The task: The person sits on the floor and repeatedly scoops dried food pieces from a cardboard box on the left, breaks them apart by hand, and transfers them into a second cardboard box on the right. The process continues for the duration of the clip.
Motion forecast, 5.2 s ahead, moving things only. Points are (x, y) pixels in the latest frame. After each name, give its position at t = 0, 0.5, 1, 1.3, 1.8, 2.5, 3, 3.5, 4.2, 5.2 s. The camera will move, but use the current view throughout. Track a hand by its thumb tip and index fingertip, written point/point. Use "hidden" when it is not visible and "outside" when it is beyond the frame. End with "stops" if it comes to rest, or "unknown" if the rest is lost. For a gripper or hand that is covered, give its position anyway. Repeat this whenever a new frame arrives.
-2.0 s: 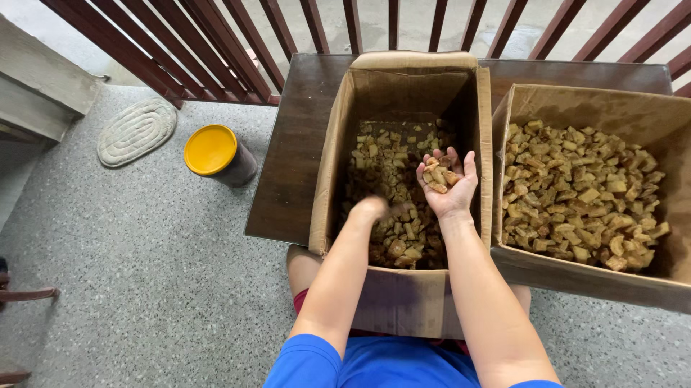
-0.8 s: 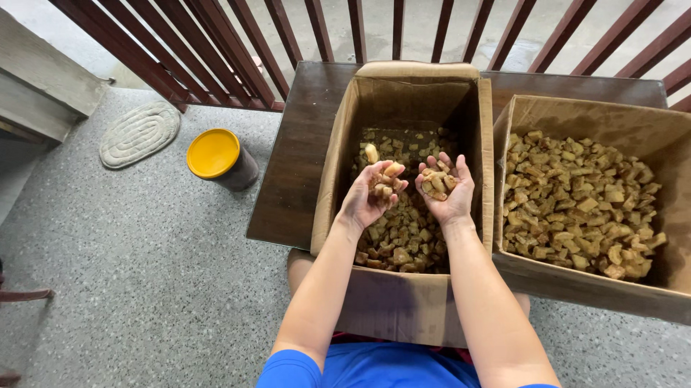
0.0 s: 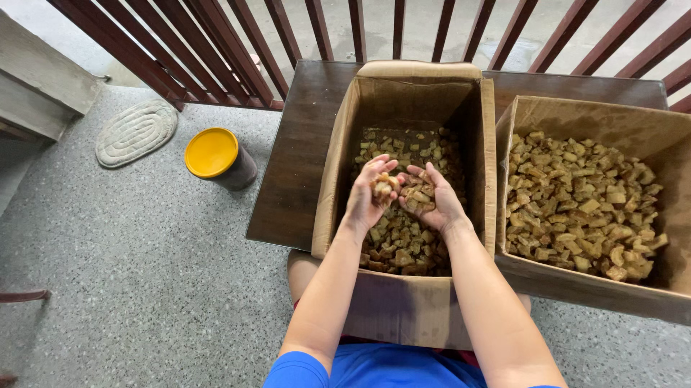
handful of dried food pieces: (412, 193) (419, 189) (414, 191) (418, 186) (417, 186) (415, 186) (412, 192) (412, 192) (432, 178) (438, 178)
left hand: (383, 164)/(388, 154) (380, 171)/(383, 159) (409, 176)/(411, 160) (385, 170)/(393, 160) (368, 162)/(379, 155) (400, 177)/(398, 156) (394, 178)/(403, 156) (395, 172)/(400, 149) (363, 166)/(370, 153) (437, 170)/(440, 158)
right hand: (431, 163)/(408, 166) (443, 161)/(418, 162) (432, 164)/(406, 171) (448, 160)/(417, 158) (446, 160)/(419, 162) (437, 160)/(410, 159) (430, 163)/(403, 170) (426, 165)/(400, 173) (457, 161)/(433, 152) (461, 162)/(431, 153)

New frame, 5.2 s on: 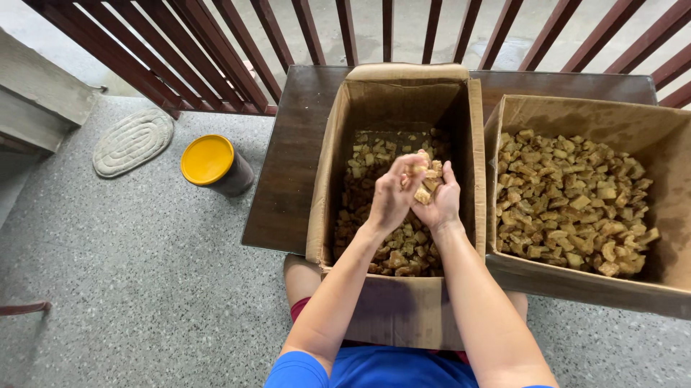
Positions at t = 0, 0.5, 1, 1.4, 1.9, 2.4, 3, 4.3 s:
handful of dried food pieces: (426, 179) (425, 178) (423, 179) (459, 174) (538, 219) hidden hidden hidden
left hand: (424, 171)/(428, 159) (412, 172)/(398, 146) (385, 161)/(383, 154) (445, 165)/(451, 155) (519, 168)/(531, 181) (375, 159)/(377, 158) (417, 225)/(417, 198) (386, 173)/(403, 169)
right hand: (449, 162)/(419, 155) (450, 165)/(423, 150) (451, 160)/(424, 151) (485, 167)/(456, 158) (586, 192)/(568, 189) (494, 157)/(489, 162) (457, 165)/(443, 170) (432, 163)/(412, 165)

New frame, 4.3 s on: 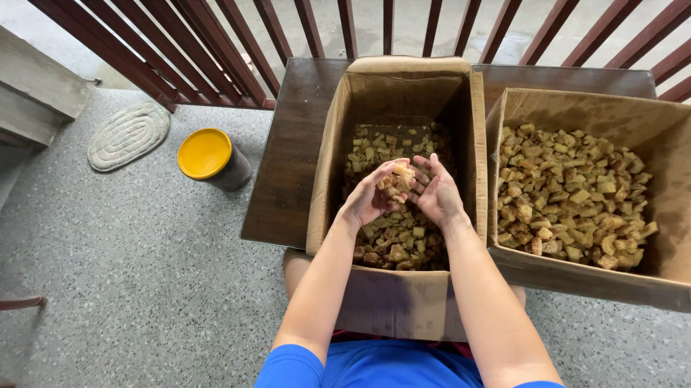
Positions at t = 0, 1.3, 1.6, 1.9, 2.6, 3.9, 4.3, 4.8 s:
left hand: (391, 165)/(408, 161) (383, 165)/(385, 159) (404, 177)/(402, 171) (382, 162)/(392, 161) (369, 157)/(393, 156) (382, 165)/(381, 161) (382, 165)/(381, 160) (375, 166)/(375, 161)
right hand: (436, 156)/(416, 159) (443, 159)/(426, 161) (436, 159)/(407, 161) (445, 158)/(420, 160) (444, 157)/(416, 155) (399, 172)/(397, 170) (406, 168)/(398, 169) (409, 166)/(404, 167)

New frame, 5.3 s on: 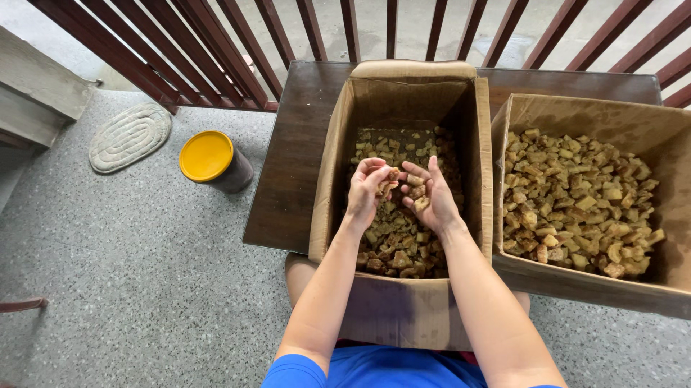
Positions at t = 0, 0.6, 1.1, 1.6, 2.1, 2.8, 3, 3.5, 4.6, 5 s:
handful of dried food pieces: (406, 188) (406, 185) (414, 187) (413, 183) (413, 184) (413, 184) (413, 184) (414, 186) (411, 186) (421, 189)
left hand: (385, 167)/(383, 162) (377, 172)/(385, 162) (404, 176)/(405, 170) (372, 170)/(376, 159) (378, 165)/(377, 162) (376, 169)/(379, 158) (378, 166)/(382, 162) (381, 166)/(383, 162) (381, 162)/(392, 168) (413, 159)/(414, 156)
right hand: (436, 158)/(403, 166) (439, 162)/(411, 161) (443, 163)/(409, 160) (453, 164)/(421, 159) (450, 160)/(421, 159) (448, 160)/(420, 161) (448, 159)/(420, 161) (448, 159)/(419, 161) (451, 160)/(416, 161) (444, 160)/(412, 159)

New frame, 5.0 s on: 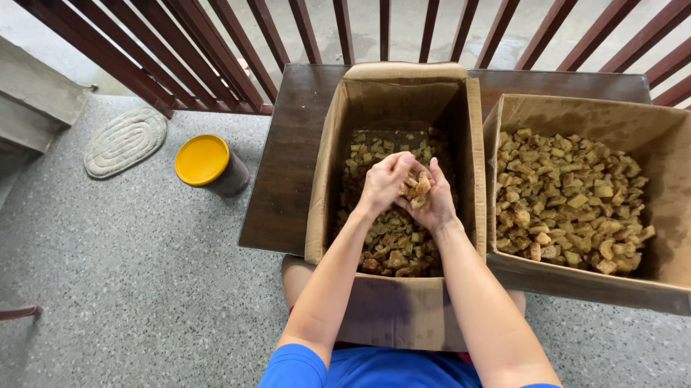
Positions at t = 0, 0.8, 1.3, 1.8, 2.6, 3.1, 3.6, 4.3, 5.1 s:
handful of dried food pieces: (416, 189) (417, 190) (419, 182) (423, 181) (428, 183) (424, 184) (438, 181) (581, 198) hidden
left hand: (407, 159)/(409, 157) (414, 168)/(411, 159) (371, 165)/(372, 142) (362, 157)/(374, 146) (428, 199)/(431, 161) (410, 170)/(406, 143) (418, 167)/(412, 153) (579, 182)/(571, 166) (384, 167)/(364, 147)
right hand: (438, 159)/(407, 159) (448, 159)/(404, 160) (453, 159)/(428, 156) (453, 159)/(430, 159) (454, 164)/(416, 156) (458, 164)/(421, 157) (461, 161)/(433, 155) (619, 172)/(604, 171) (435, 173)/(431, 175)

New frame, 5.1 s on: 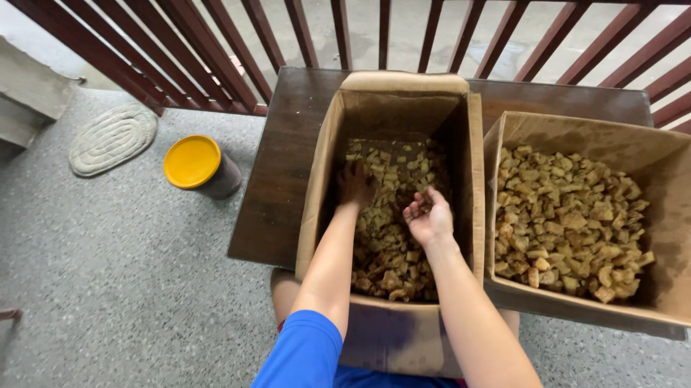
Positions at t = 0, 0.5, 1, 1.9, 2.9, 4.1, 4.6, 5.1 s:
handful of dried food pieces: hidden hidden hidden (391, 211) (382, 197) (390, 201) (393, 207) (396, 208)
left hand: (379, 178)/(359, 157) (407, 182)/(392, 160) (404, 227)/(406, 199) (396, 192)/(408, 177) (366, 178)/(382, 166) (373, 180)/(385, 184) (386, 184)/(389, 190) (382, 179)/(397, 192)
right hand: (432, 188)/(427, 190) (429, 188)/(424, 191) (449, 176)/(445, 181) (413, 184)/(403, 179) (437, 176)/(421, 178) (426, 182)/(418, 183) (412, 183)/(398, 179) (415, 180)/(406, 188)

